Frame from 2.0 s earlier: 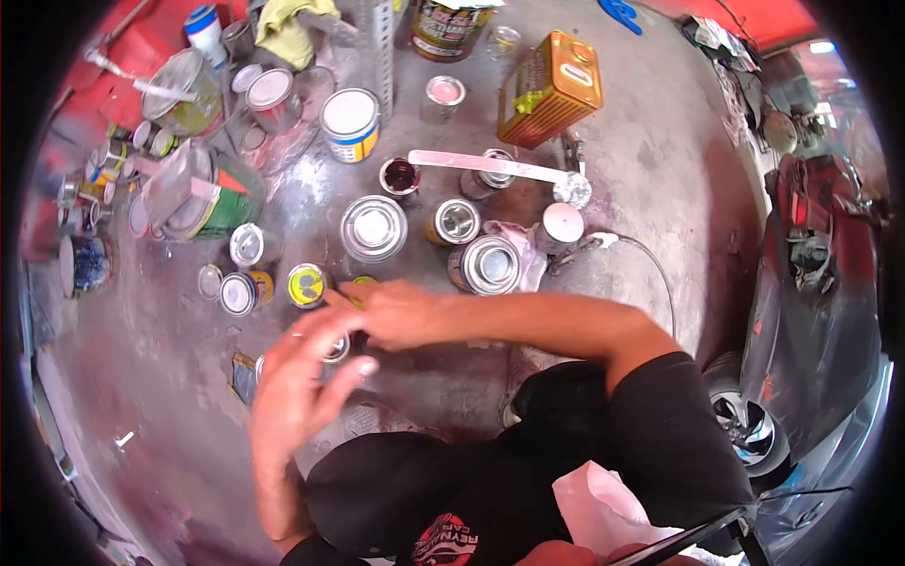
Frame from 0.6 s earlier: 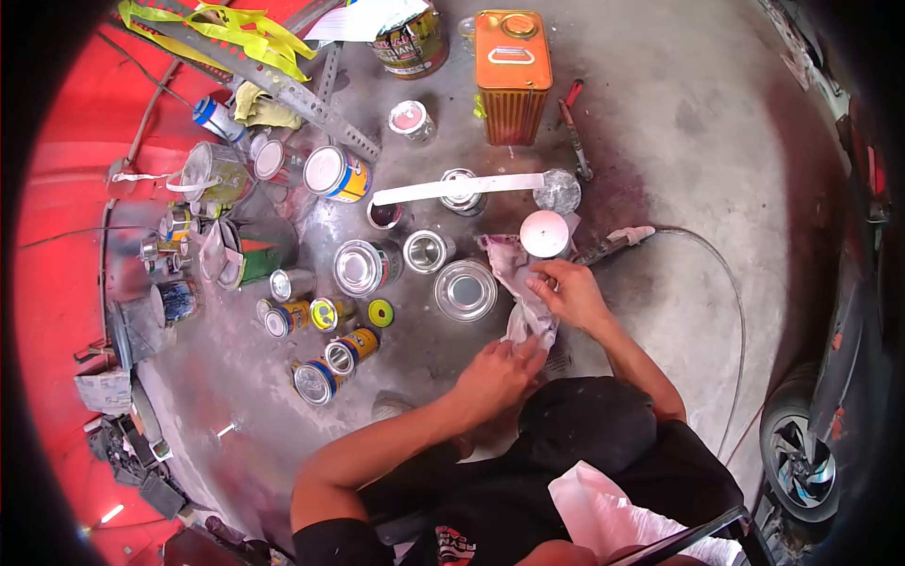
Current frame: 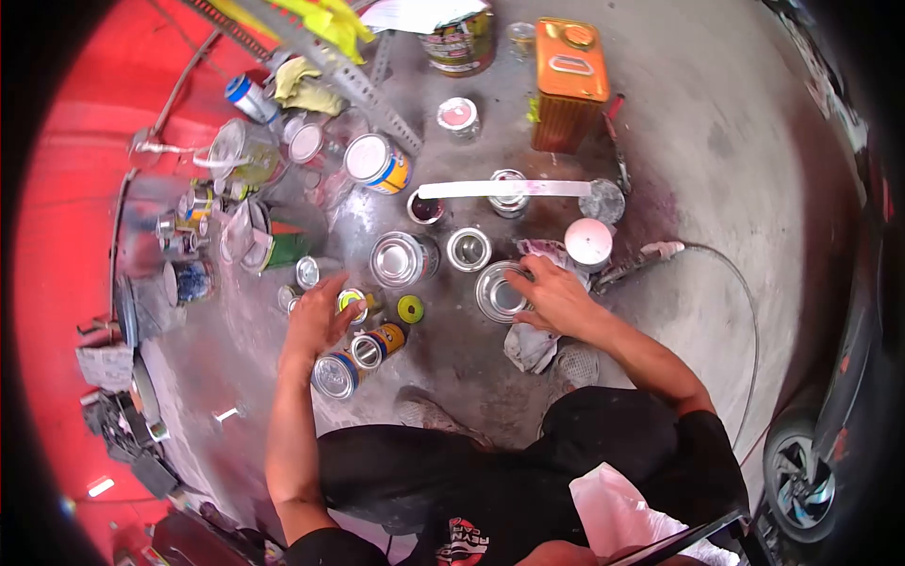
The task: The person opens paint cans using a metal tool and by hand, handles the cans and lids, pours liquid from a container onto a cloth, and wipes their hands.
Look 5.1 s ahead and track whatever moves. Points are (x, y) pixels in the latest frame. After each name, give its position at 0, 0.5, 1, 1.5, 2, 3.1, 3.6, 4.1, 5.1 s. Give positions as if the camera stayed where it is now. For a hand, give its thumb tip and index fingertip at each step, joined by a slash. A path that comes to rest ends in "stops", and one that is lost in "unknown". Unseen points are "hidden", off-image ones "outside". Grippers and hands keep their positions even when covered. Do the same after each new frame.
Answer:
small pink-stained can lid: (505, 290) (499, 254) (464, 250) (461, 247) (457, 245) hidden hidden hidden hidden
small shiny silver lid: (396, 259) (396, 259) (396, 259) (396, 259) (391, 263) (395, 268) (390, 266) (379, 277) (382, 273)
left hand: (363, 299)/(343, 273) (372, 293)/(353, 263) (358, 295)/(335, 260) (315, 307)/(290, 268) (312, 336)/(288, 300) (334, 307)/(334, 287) (313, 281)/(315, 261) (305, 282)/(306, 262) (304, 286)/(304, 267)
right hand: (522, 316)/(513, 273) (502, 272)/(511, 235) (468, 234)/(483, 229) (427, 243)/(427, 223) (401, 283)/(367, 244) (401, 287)/(345, 232) (398, 290)/(342, 232) (392, 298)/(329, 246) (393, 301)/(333, 246)

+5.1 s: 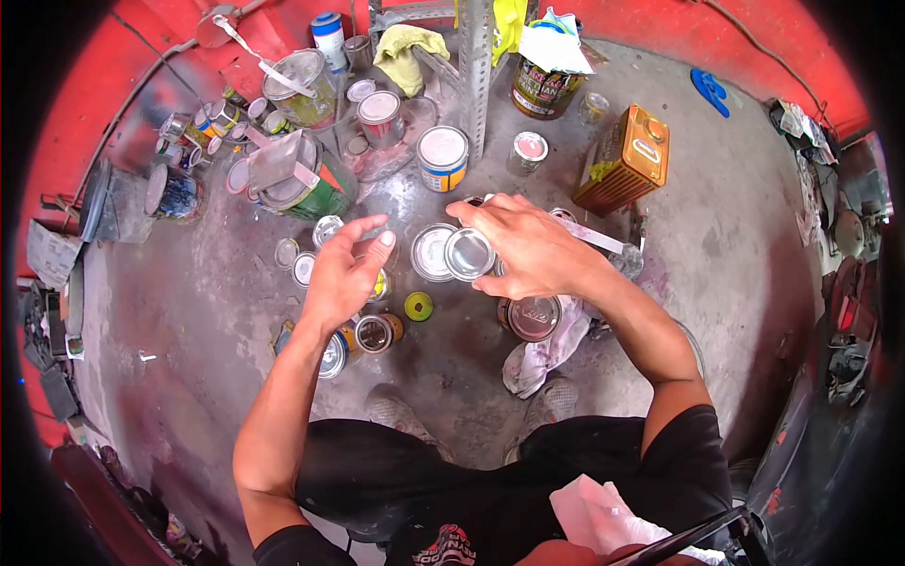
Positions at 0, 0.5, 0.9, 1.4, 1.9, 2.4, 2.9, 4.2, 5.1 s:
small shiny silver lid: (470, 253) (467, 270) (471, 261) (484, 260) (481, 263) (477, 263) (473, 266) (503, 241) (507, 245)
left hand: (391, 234)/(382, 217) (392, 234)/(381, 216) (395, 234)/(384, 216) (392, 232)/(385, 215) (394, 230)/(383, 215) (395, 233)/(386, 218) (397, 233)/(387, 219) (448, 178)/(463, 128) (419, 287)/(428, 236)
right hand: (485, 280)/(454, 206) (484, 289)/(449, 217) (488, 286)/(451, 216) (494, 286)/(455, 213) (492, 282)/(455, 211) (491, 280)/(455, 213) (488, 282)/(450, 216) (494, 285)/(470, 238) (513, 273)/(495, 220)

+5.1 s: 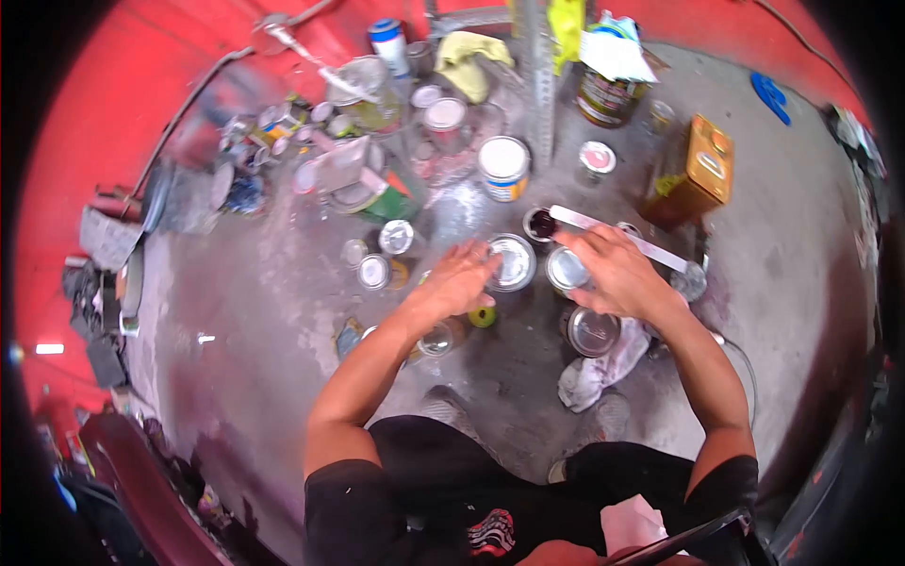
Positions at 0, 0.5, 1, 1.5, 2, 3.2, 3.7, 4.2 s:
small shiny silver lid: (567, 269) (539, 267) (529, 263) (529, 272) stops
left hand: (483, 296)/(494, 246) (497, 473)/(517, 411) (454, 436)/(451, 342) (466, 457)/(482, 370) stops
right hand: (575, 290)/(559, 236) (550, 288)/(532, 232) (543, 285)/(521, 229) (541, 292)/(518, 237) (540, 293)/(514, 234) (543, 293)/(513, 237) (543, 289)/(514, 233) (536, 291)/(508, 235)

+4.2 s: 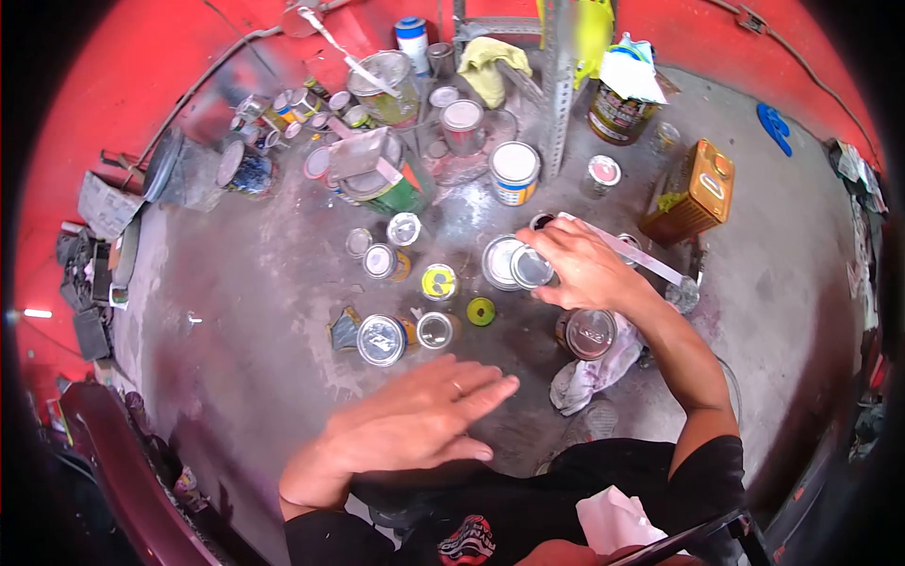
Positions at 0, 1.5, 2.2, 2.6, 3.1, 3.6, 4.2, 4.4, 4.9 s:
small shiny silver lid: (532, 266) (522, 269) (530, 260) (532, 274) (562, 286) (547, 273) (542, 269) (543, 265) (562, 269)
pale pink lid of red paint can: (461, 116) (461, 116) (461, 116) (461, 116) (467, 114) (442, 86) (470, 118) (468, 116) (463, 113)
left hand: (484, 448)/(511, 369) (495, 455)/(528, 383) (494, 394)/(508, 321) (482, 151)/(468, 121) (483, 126)/(460, 93) (460, 88)/(430, 74) (487, 123)/(477, 101) (487, 120)/(478, 101) (529, 171)/(534, 135)
right hand: (543, 287)/(522, 232) (539, 288)/(516, 234) (543, 281)/(522, 226) (545, 295)/(526, 247) (569, 311)/(559, 263) (558, 296)/(544, 249) (553, 294)/(540, 246) (554, 292)/(542, 243) (572, 291)/(558, 246)

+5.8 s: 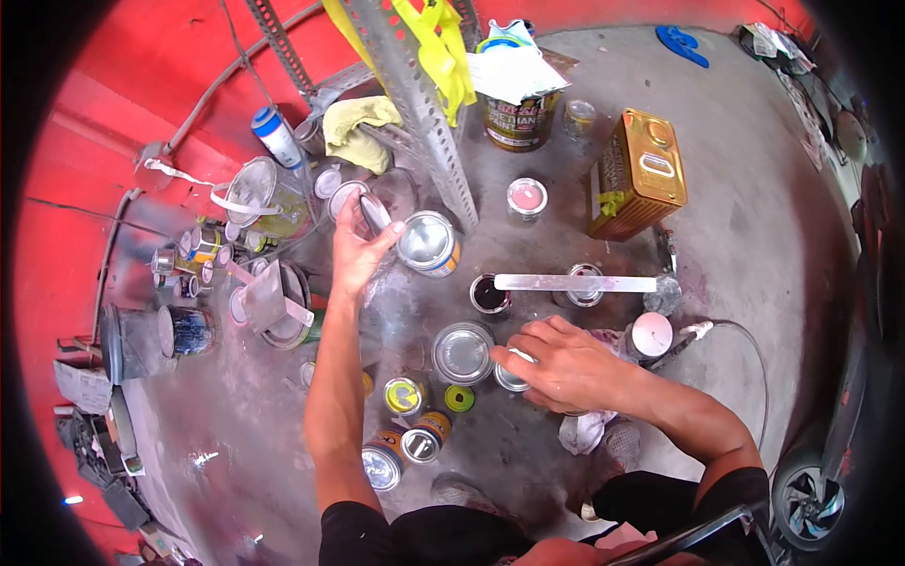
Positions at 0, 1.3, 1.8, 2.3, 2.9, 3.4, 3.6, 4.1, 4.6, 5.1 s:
small shiny silver lid: (515, 369) (521, 365) (521, 363) (518, 365) (538, 362) (529, 409) (521, 420) (512, 443) (504, 443) (498, 421)
large white-topped metal lid: (376, 215) (424, 308) (418, 323) (415, 332) (386, 308) (440, 378) (476, 392) (502, 414) (507, 427) (498, 422)
blue, white and yellow paint can: (430, 246) (430, 245) (443, 270) (420, 265) (432, 248) stops
left hand: (407, 225)/(360, 188) (430, 333)/(419, 251) (423, 351)/(415, 279) (419, 361)/(405, 289) (386, 336)/(378, 268) (373, 353)/(441, 333) (418, 365)/(481, 355) (419, 385)/(510, 374) (421, 393)/(518, 384) (412, 390)/(505, 380)
right hand: (533, 382)/(495, 350) (542, 387)/(507, 346) (539, 382)/(506, 340) (540, 383)/(505, 340) (556, 381)/(528, 332) (553, 420)/(517, 372) (547, 429)/(506, 384) (534, 449)/(499, 410) (528, 460)/(496, 415) (557, 449)/(554, 381)

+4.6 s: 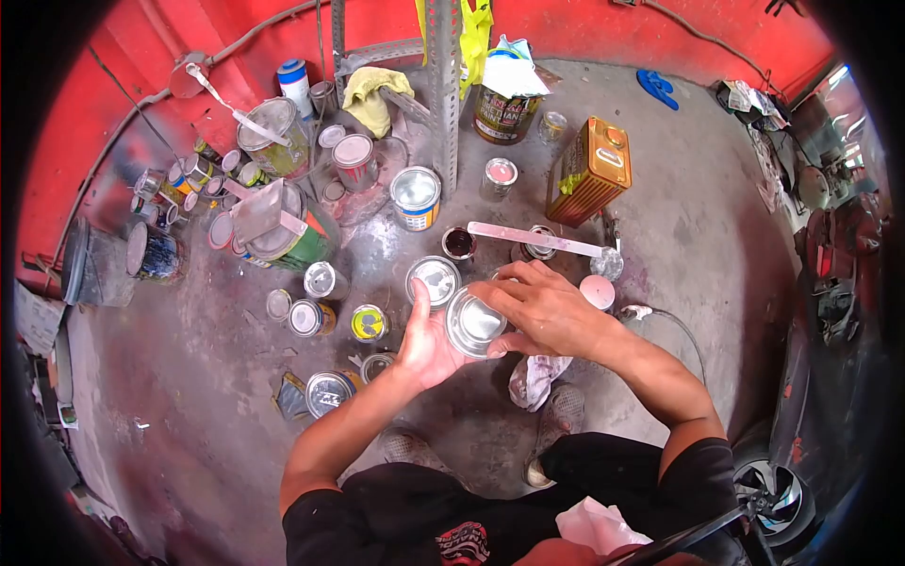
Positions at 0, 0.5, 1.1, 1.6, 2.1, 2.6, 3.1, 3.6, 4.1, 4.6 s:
paint-stained white rag: (537, 376) (537, 376) (537, 376) (537, 376) (537, 376) (537, 376) (557, 347) (625, 356) (598, 371) (704, 322)
small shiny silver lid: (481, 316) (470, 317) (448, 312) (438, 287) stops
large white-topped metal lid: (478, 320) (470, 318) (448, 314) (438, 288) stops
left hand: (410, 274)/(489, 286) (400, 274)/(477, 284) (390, 281)/(452, 284) (375, 275)/(408, 285) (380, 279)/(397, 290) (396, 281)/(409, 269) (563, 323)/(568, 308) (622, 340)/(620, 312) (603, 320)/(599, 282) (578, 312)/(582, 266)
right hand: (498, 345)/(477, 285) (529, 314)/(528, 248) (478, 294)/(467, 294) (462, 276)/(457, 270) (463, 271)/(461, 268) (499, 248)/(500, 242) (550, 366)/(551, 349) (617, 362)/(609, 344) (605, 379)/(591, 377) (700, 344)/(699, 323)

